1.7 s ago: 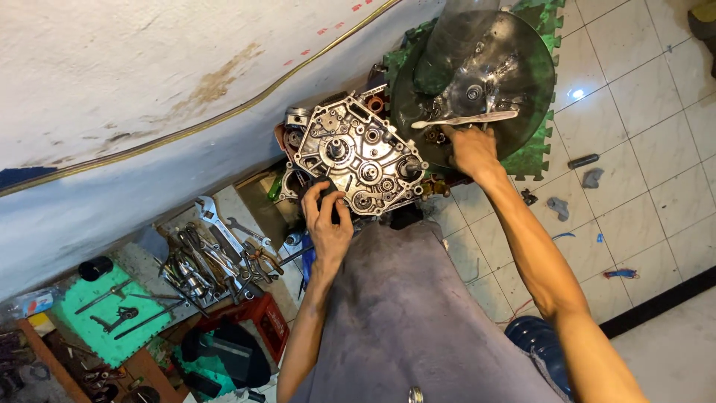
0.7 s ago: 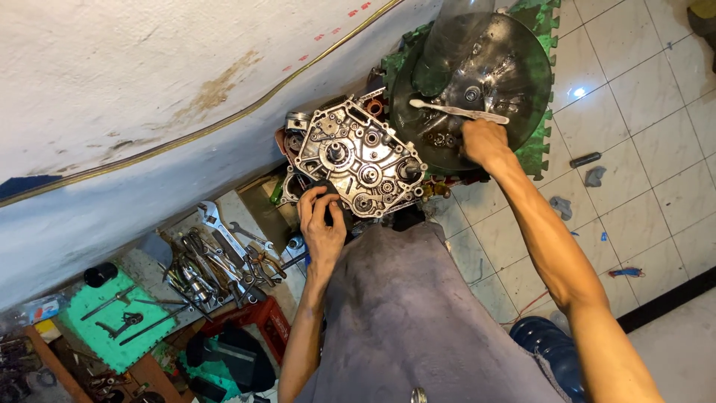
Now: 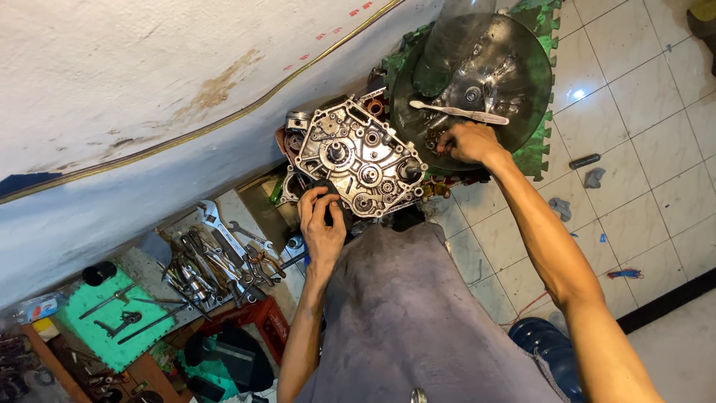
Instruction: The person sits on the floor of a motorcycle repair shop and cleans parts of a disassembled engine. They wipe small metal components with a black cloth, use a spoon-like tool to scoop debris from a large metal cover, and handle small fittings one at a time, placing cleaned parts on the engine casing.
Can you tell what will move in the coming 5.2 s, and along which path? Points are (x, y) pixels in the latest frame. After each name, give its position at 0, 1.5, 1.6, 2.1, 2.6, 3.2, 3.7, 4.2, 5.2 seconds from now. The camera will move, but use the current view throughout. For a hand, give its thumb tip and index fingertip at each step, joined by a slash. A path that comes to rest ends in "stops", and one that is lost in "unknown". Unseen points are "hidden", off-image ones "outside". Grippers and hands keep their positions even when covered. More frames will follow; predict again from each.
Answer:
white toothbrush: (459, 111) (459, 111) (459, 111) (459, 111) (459, 111) (459, 111) (443, 110) (436, 116) (469, 128)
small metal bolt: hidden hidden hidden hidden (468, 125) (471, 129) (422, 126) (408, 121) (438, 111)
left hand: (333, 205)/(334, 198) (335, 204)/(336, 198) (334, 204)/(335, 197) (333, 205)/(335, 199) (352, 191)/(352, 185) (461, 137)/(465, 121) (417, 135)/(417, 122) (407, 130)/(405, 119) (441, 111)/(441, 102)
right hand: (452, 155)/(440, 147) (455, 149)/(445, 132) (452, 149)/(447, 138) (455, 138)/(455, 137) (462, 131)/(470, 122) (475, 138)/(486, 130) (466, 127)/(457, 107) (461, 138)/(449, 119) (481, 151)/(486, 128)

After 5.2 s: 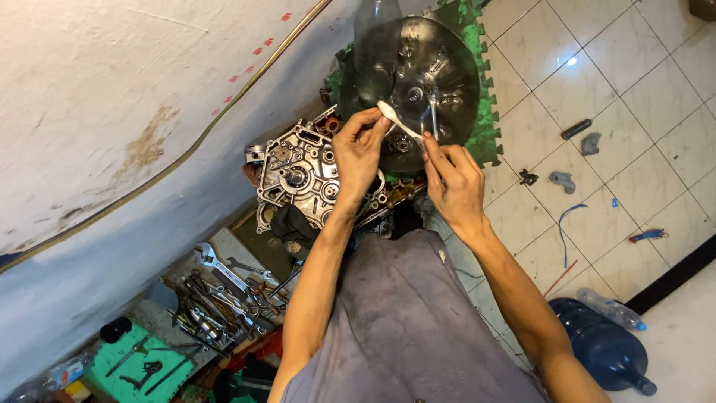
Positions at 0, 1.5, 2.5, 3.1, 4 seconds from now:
white toothbrush: (412, 132) (443, 133) (437, 156) (433, 147) (433, 155)
small metal bolt: (384, 120) (410, 117) (408, 118) (417, 126) (411, 119)
left hand: (385, 120)/(385, 110) (405, 129)/(404, 119) (399, 125)/(402, 118) (415, 134)/(416, 128) (404, 125)/(409, 121)
right hand: (427, 153)/(425, 130) (452, 157)/(455, 139) (446, 170)/(449, 153) (442, 165)/(446, 146) (445, 172)/(448, 156)

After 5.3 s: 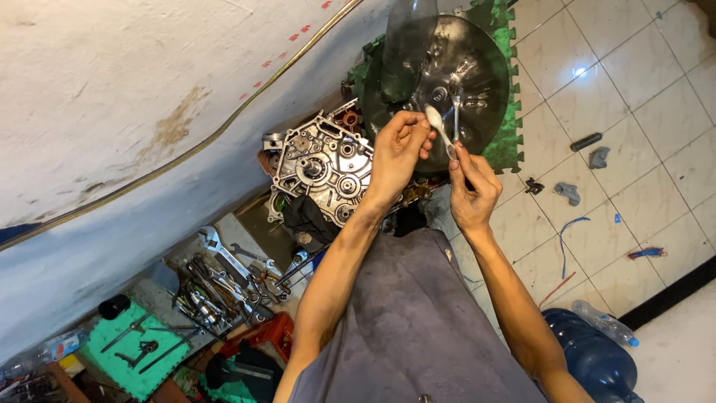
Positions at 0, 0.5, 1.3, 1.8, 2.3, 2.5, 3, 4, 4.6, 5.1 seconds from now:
white toothbrush: (447, 142) (453, 155) (435, 128) (404, 133) (401, 145) stops
black cloth: (309, 218) (309, 218) (309, 218) (309, 218) (296, 224) (313, 262) (316, 225) (325, 225) (357, 216) (333, 222)
small metal bolt: (428, 121) (432, 120) (393, 118) (287, 205) (272, 247) (274, 257) (315, 262) (329, 245) (303, 255) (314, 240)
left hand: (425, 125)/(429, 121) (428, 128)/(426, 116) (389, 127)/(387, 120) (288, 216)/(282, 207) (274, 256)/(257, 250) (275, 265)/(259, 258) (320, 272)/(310, 265) (331, 253)/(316, 242) (286, 262)/(293, 246) (331, 257)/(311, 240)
right hand: (454, 161)/(458, 145) (462, 165)/(447, 154) (449, 148)/(451, 128) (423, 147)/(418, 134) (321, 229)/(317, 217) (320, 252)/(323, 249) (344, 253)/(334, 242) (341, 240)/(339, 236) (377, 206)/(364, 200) (341, 238)/(340, 230)

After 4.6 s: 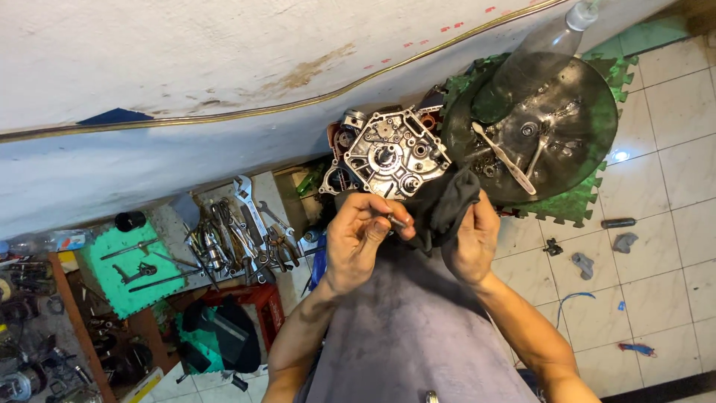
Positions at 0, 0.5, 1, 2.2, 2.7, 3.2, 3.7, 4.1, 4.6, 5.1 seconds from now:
black cloth: (445, 207) (427, 203) (394, 198) (353, 205) (362, 186) (372, 182) (387, 208) (379, 180) (389, 227) (387, 256)
small metal bolt: (396, 222) (404, 213) (378, 194) hidden (376, 185) (362, 182) (349, 178) (339, 176) (392, 193) (366, 229)
left hand: (381, 222)/(385, 210) (415, 235)/(401, 212) (373, 193)/(375, 183) (354, 205)/(365, 196) (371, 203)/(378, 197) (370, 183)/(380, 183) (379, 188)/(370, 188) (336, 181)/(352, 179) (392, 203)/(373, 208) (370, 235)/(357, 228)
right hand: (469, 205)/(453, 195) (425, 221)/(428, 213) (398, 193)/(401, 186) (362, 204)/(366, 194) (375, 197)/(380, 187) (387, 182)/(388, 168) (391, 179)/(400, 185) (414, 162)/(408, 163) (401, 197)/(385, 199) (368, 227)/(381, 240)

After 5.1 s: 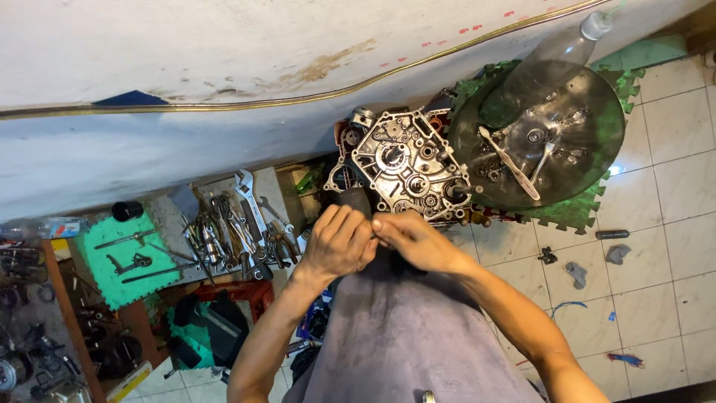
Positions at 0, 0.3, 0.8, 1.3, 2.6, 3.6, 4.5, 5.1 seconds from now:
black cloth: (394, 255) (402, 234) (399, 200) (383, 267) (386, 260) (386, 249) (365, 261) (367, 264)
small metal bolt: (373, 227) (366, 228) (363, 240) (354, 237) hidden (361, 222) hidden hidden
left hand: (376, 234)/(364, 226) (369, 236)/(360, 240) (353, 234)/(363, 260) (353, 239)/(350, 236) (359, 227)/(359, 233) (359, 224)/(355, 237) (338, 227)/(343, 241) (343, 226)/(343, 231)
right hand: (375, 226)/(387, 239) (368, 229)/(379, 235) (368, 246)/(370, 233) (357, 231)/(363, 236) (364, 228)/(368, 234) (363, 225)/(359, 230) (350, 240)/(352, 238) (352, 230)/(356, 236)

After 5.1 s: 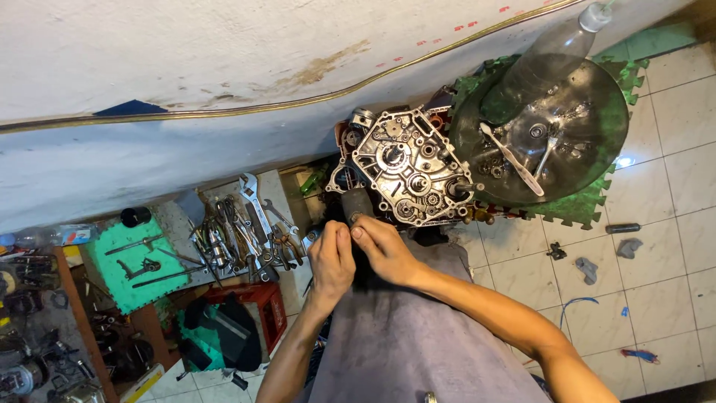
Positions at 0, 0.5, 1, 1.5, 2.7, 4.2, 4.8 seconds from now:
black cloth: (369, 266) (369, 269) (371, 264) (373, 266) (377, 257) (416, 225) (409, 274)
small metal bolt: hidden hidden (352, 233) (352, 235) hidden (395, 239) (411, 233)
left hand: (344, 229)/(345, 233) (347, 234)/(350, 240) (350, 237)/(349, 233) (352, 237)/(347, 235) (346, 226)/(352, 250) (391, 249)/(395, 229) (422, 243)/(417, 225)
right hand: (353, 232)/(358, 238) (357, 233)/(362, 237) (358, 227)/(363, 239) (355, 230)/(364, 241) (356, 237)/(367, 241) (402, 244)/(413, 231) (424, 241)/(420, 232)

